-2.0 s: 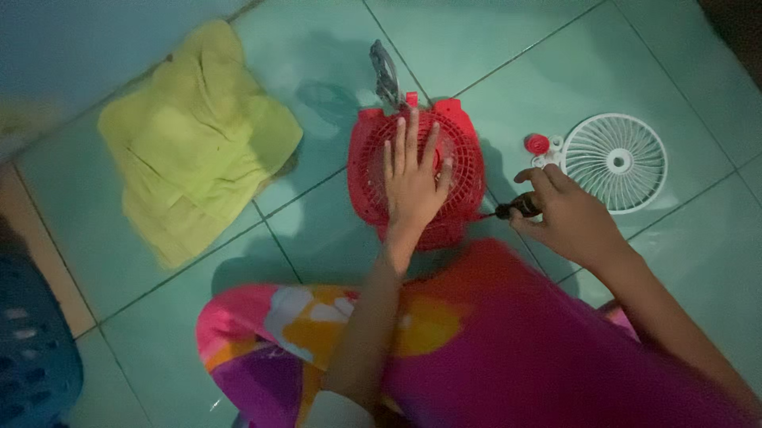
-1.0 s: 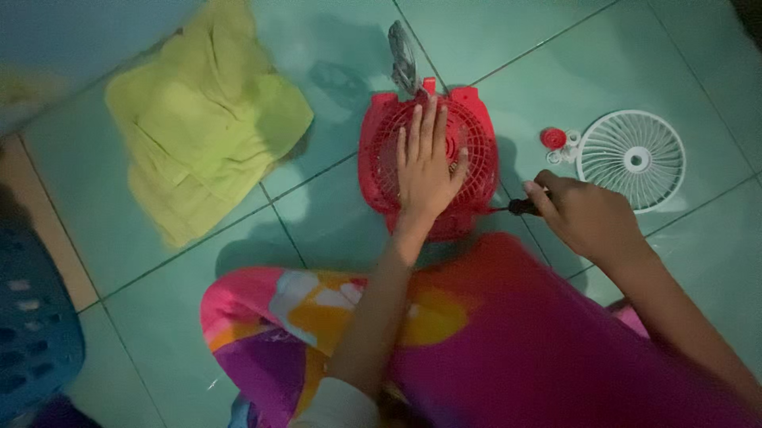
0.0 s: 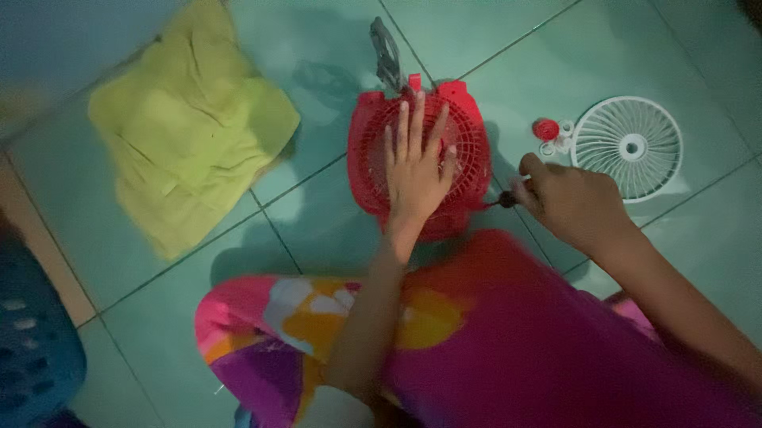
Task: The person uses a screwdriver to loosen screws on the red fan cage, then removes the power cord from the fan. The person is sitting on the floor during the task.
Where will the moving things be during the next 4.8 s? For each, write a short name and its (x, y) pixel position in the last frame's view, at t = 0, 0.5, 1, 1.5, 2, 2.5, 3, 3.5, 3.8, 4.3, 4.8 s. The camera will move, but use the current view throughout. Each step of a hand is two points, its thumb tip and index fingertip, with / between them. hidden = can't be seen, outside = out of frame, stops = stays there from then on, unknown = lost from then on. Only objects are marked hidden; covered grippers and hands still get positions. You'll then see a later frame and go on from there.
left hand: (449, 142)/(442, 104) (448, 143)/(435, 101) (447, 145)/(438, 108) (449, 145)/(438, 107) (448, 145)/(434, 107) (451, 144)/(425, 103) (450, 143)/(422, 105) (450, 144)/(424, 105) (451, 144)/(424, 103) (448, 144)/(425, 109) (448, 144)/(438, 105)
right hand: (518, 190)/(532, 178) (523, 191)/(547, 185) (517, 186)/(535, 175) (512, 189)/(531, 180) (518, 195)/(540, 181) (527, 190)/(544, 183) (521, 191)/(536, 178) (503, 200)/(532, 185) (506, 218)/(523, 167) (511, 216)/(524, 168) (509, 226)/(506, 174)

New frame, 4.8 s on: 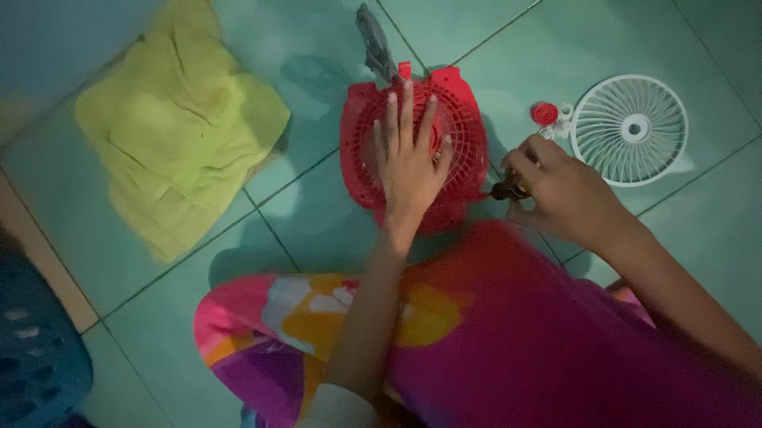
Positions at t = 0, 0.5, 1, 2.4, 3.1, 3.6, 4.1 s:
black and yellow screwdriver: (510, 189) (518, 186) (518, 185) (517, 179) (501, 142) (476, 141) (488, 172)
red fan with cage: (414, 147) (414, 148) (414, 146) (410, 132) (403, 107) (398, 103) (399, 113)
left hand: (443, 135)/(431, 96) (445, 137)/(427, 96) (444, 135)/(423, 97) (444, 119)/(420, 69) (439, 188)/(424, 150) (427, 196)/(422, 179) (435, 194)/(426, 174)
right hand: (509, 218)/(504, 164) (519, 191)/(537, 167) (514, 191)/(527, 165) (500, 193)/(508, 176) (499, 161)/(498, 130) (458, 151)/(475, 121) (482, 177)/(498, 151)

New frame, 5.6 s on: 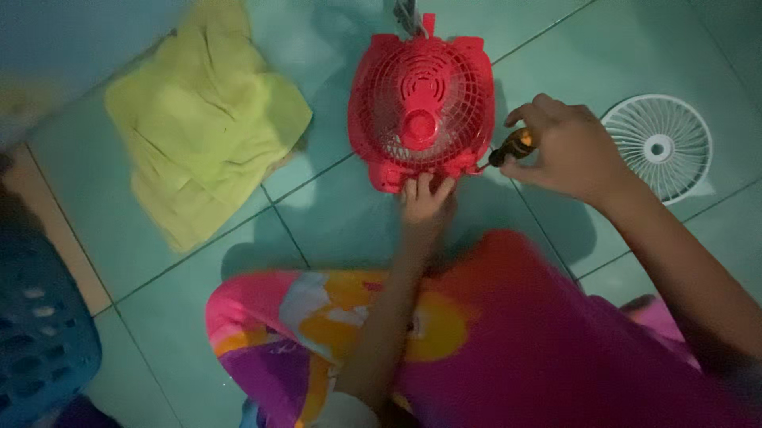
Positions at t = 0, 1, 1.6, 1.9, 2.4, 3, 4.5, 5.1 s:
left hand: (449, 190)/(448, 176) (448, 196)/(443, 173) (449, 185)/(440, 171) (449, 189)/(444, 168) (449, 188)/(446, 165) (444, 184)/(438, 160) (443, 191)/(446, 175) (443, 195)/(447, 173)
right hand: (501, 164)/(513, 124) (498, 148)/(520, 134) (506, 167)/(512, 144) (500, 163)/(524, 135) (510, 167)/(522, 134) (510, 149)/(533, 125) (497, 157)/(509, 127) (508, 165)/(516, 126)

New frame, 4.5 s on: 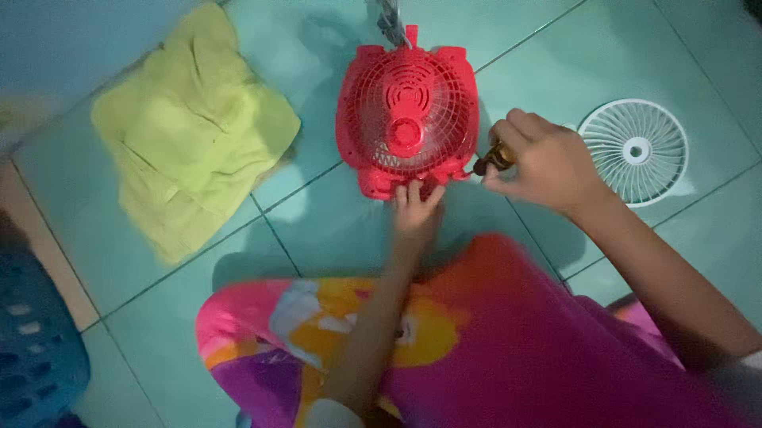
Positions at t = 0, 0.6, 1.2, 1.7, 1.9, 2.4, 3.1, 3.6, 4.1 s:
left hand: (437, 202)/(440, 186) (437, 206)/(440, 185) (437, 201)/(436, 183) (437, 198)/(435, 181) (438, 197)/(439, 181) (435, 199)/(439, 182) (435, 202)/(437, 187) (436, 200)/(432, 187) (427, 203)/(421, 185)
right hand: (489, 168)/(500, 140) (500, 176)/(507, 139) (481, 189)/(501, 141) (488, 183)/(495, 142) (490, 161)/(516, 153) (479, 157)/(502, 136) (472, 168)/(490, 155) (471, 164)/(487, 145) (472, 169)/(486, 139)

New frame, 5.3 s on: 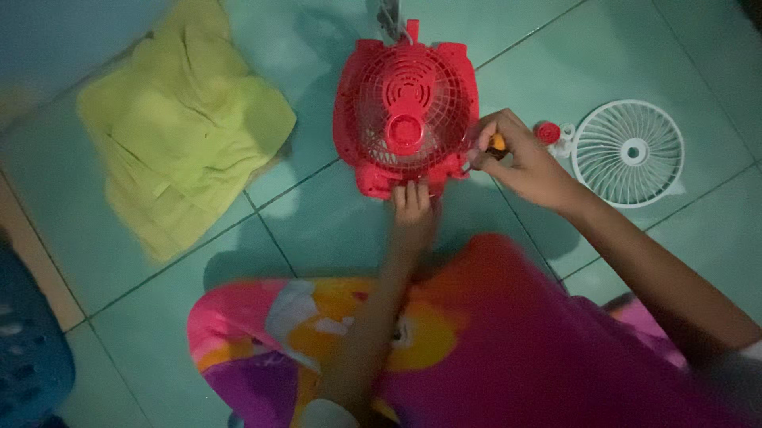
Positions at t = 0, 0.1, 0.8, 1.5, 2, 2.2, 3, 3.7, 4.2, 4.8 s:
left hand: (435, 198)/(423, 179) (433, 198)/(429, 183) (433, 195)/(432, 178) (436, 198)/(436, 185) (431, 196)/(427, 178) (431, 196)/(426, 176) (433, 198)/(422, 186) (431, 197)/(426, 184) stops
right hand: (475, 154)/(481, 148) (469, 150)/(472, 150) (477, 153)/(503, 135) (473, 163)/(480, 125) (473, 159)/(489, 142) (478, 169)/(490, 140) (477, 155)/(494, 130) (468, 172)/(481, 137) (473, 160)/(494, 131) (479, 147)/(503, 141)

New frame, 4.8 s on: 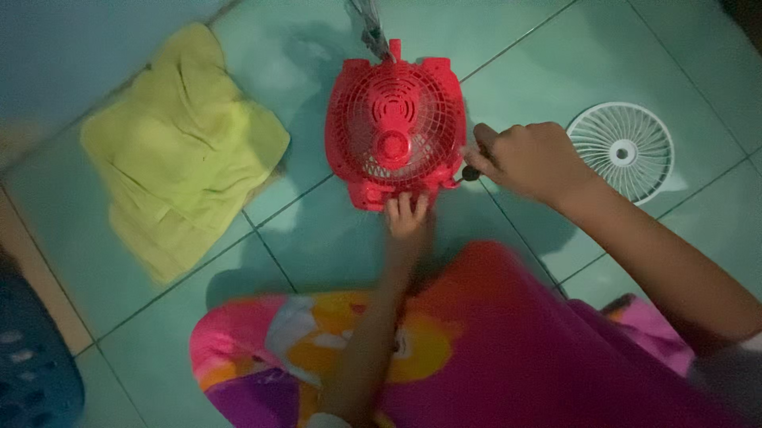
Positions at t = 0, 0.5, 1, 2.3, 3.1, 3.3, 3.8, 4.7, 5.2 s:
black and yellow screwdriver: (476, 168) (472, 175) (477, 168) (477, 161) (489, 165) (487, 168) (485, 180) (485, 197) (479, 196)
red fan with cage: (395, 131) (395, 129) (392, 129) (390, 128) (395, 128) (394, 129) (394, 134) (394, 149) (395, 148)
left hand: (429, 209)/(422, 196) (426, 205)/(423, 195) (424, 214)/(416, 195) (413, 105)/(397, 79) (423, 93)/(399, 72) (425, 93)/(399, 74) (425, 102)/(413, 69) (428, 120)/(402, 101) (427, 117)/(401, 100)
right hand: (467, 157)/(491, 149) (469, 192)/(465, 147) (468, 166)/(483, 148) (468, 168)/(473, 148) (476, 182)/(489, 143) (477, 186)/(506, 152) (472, 182)/(493, 162) (479, 213)/(488, 173) (468, 217)/(473, 178)

